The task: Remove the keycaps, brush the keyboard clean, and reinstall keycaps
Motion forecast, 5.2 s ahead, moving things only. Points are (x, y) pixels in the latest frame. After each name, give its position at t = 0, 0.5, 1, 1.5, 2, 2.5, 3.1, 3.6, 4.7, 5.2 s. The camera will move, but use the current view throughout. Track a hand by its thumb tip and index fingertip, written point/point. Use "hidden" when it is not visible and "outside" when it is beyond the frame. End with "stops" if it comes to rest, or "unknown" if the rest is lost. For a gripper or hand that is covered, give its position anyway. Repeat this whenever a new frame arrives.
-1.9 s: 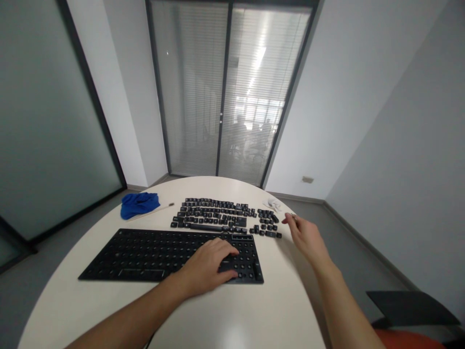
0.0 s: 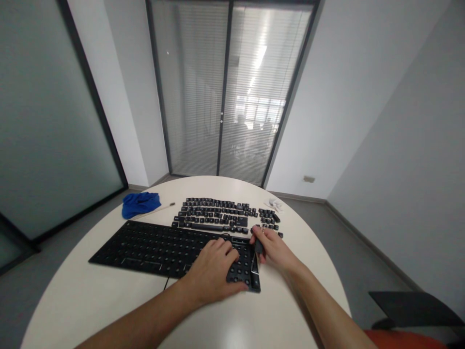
wire keycap puller with black handle: (258, 246) (258, 248) (262, 261) (263, 259) (268, 242) (260, 242) (257, 242) (255, 237) (252, 246) (250, 246)
long black keycap: (255, 280) (255, 280) (255, 280) (255, 280) (259, 259) (243, 248) (233, 239) (234, 237) (230, 240) (235, 242)
left hand: (247, 288)/(237, 264) (255, 290)/(252, 260) (255, 290)/(251, 263) (250, 290)/(252, 260) (254, 293)/(255, 258) (243, 256)/(244, 246) (238, 247)/(236, 237) (237, 245)/(236, 238) (230, 232)/(227, 229) (233, 237)/(230, 234)
right hand: (252, 225)/(250, 243) (246, 241)/(253, 255) (245, 269)/(253, 280) (246, 268)/(248, 274) (254, 238)/(252, 248) (248, 236)/(242, 244) (240, 242)/(234, 235) (240, 237)/(238, 234) (239, 248)/(236, 249) (236, 249)/(233, 232)

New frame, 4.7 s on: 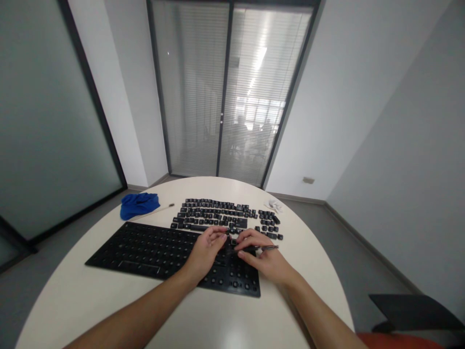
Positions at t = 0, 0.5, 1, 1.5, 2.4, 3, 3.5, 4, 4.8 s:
black keyboard base: (175, 257) (175, 257) (175, 257) (175, 257) (175, 257) (189, 266) (187, 268) (189, 269) (194, 267)
wire keycap puller with black handle: (252, 249) (250, 249) (286, 225) (292, 233) (288, 228) (298, 231) (296, 227) (297, 224) (291, 235)
long black keycap: (230, 243) (235, 245) (279, 223) (284, 231) stops
left hand: (229, 234)/(227, 231) (233, 240)/(229, 236) (232, 237)/(230, 236) (235, 244)/(234, 240) (229, 276)/(236, 254) (234, 314)/(248, 274) (241, 306)/(252, 271) (178, 215)/(179, 210) (152, 218)/(153, 215)
right hand: (239, 252)/(236, 252) (236, 252)/(233, 235) (272, 223)/(275, 213) (286, 235)/(284, 227) (277, 226)/(279, 222) (291, 228)/(294, 228) (288, 224)/(291, 224) (292, 220)/(289, 219) (213, 296)/(206, 251)

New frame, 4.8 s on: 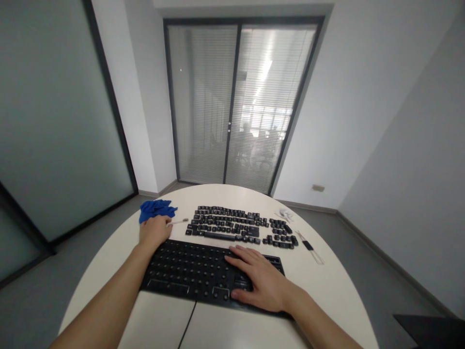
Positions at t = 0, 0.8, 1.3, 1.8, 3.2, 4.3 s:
black keyboard base: (212, 273) (222, 272) (232, 268) (235, 266) (234, 267) (264, 283)
white toothbrush: (173, 223) (176, 210) (210, 233) (215, 241) (188, 238) (223, 236)
left hand: (171, 224)/(171, 222) (175, 211)/(175, 212) (210, 233)/(213, 235) (211, 243)/(217, 246) (190, 240)/(190, 242) (212, 224)/(210, 223)
right hand: (234, 301)/(225, 258) (255, 288)/(240, 257) (259, 272)/(246, 254) (240, 248)/(236, 248) (244, 250)/(240, 249) (228, 247)/(219, 246)

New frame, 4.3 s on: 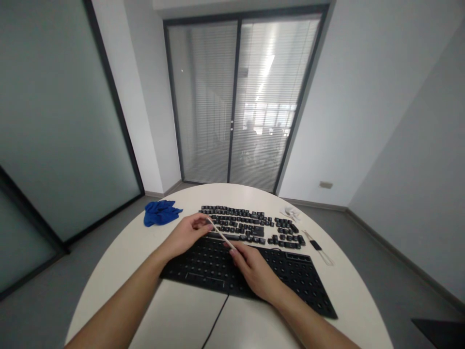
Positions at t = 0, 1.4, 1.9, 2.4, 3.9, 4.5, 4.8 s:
white toothbrush: (225, 238) (226, 250) (225, 255) (225, 255) (215, 270) (222, 248) (213, 266)
left hand: (214, 226)/(213, 224) (197, 242)/(195, 246) (196, 241)/(190, 245) stops
right hand: (230, 249)/(222, 247) (233, 258)/(222, 246) (232, 260)/(219, 251) (231, 262)/(217, 252) (226, 272)/(212, 263) (230, 257)/(219, 245) (220, 272)/(207, 260)

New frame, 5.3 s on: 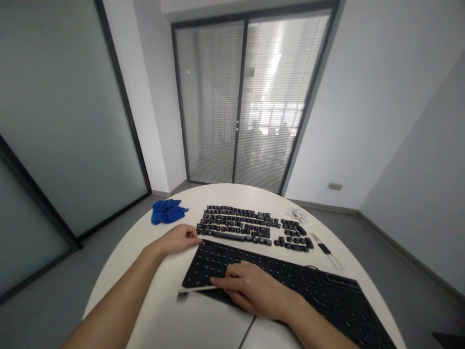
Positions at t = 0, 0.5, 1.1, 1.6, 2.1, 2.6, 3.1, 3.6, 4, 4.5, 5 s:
white toothbrush: (215, 287) (234, 245) (222, 273) (230, 268) (239, 252) (233, 266) (239, 258) (239, 258) (238, 269) (249, 248) (239, 279)
right hand: (228, 290)/(209, 282) (244, 256)/(231, 244) (234, 279)/(216, 266) (243, 273)/(228, 266) (248, 259)/(236, 252) (245, 270)/(231, 266) (250, 263)/(236, 258) (250, 262)/(238, 260) (251, 272)/(236, 269) (259, 254)/(247, 249) (254, 278)/(238, 277)

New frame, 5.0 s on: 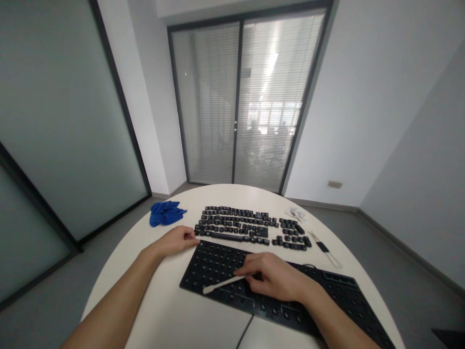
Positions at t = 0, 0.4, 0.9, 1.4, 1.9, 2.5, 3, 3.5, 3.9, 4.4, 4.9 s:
white toothbrush: (234, 279) (243, 255) (237, 271) (244, 264) (244, 265) (244, 252) (239, 266) (243, 261) (248, 252) (238, 284) (247, 261)
right hand: (249, 278)/(233, 278) (254, 259)/(241, 255) (253, 273)/(238, 271) (259, 267)/(245, 266) (257, 267)/(247, 268) (253, 255)/(245, 253) (251, 268)/(240, 268) (256, 264)/(245, 264) (259, 255)/(251, 253) (256, 281)/(240, 283) (263, 263)/(250, 262)

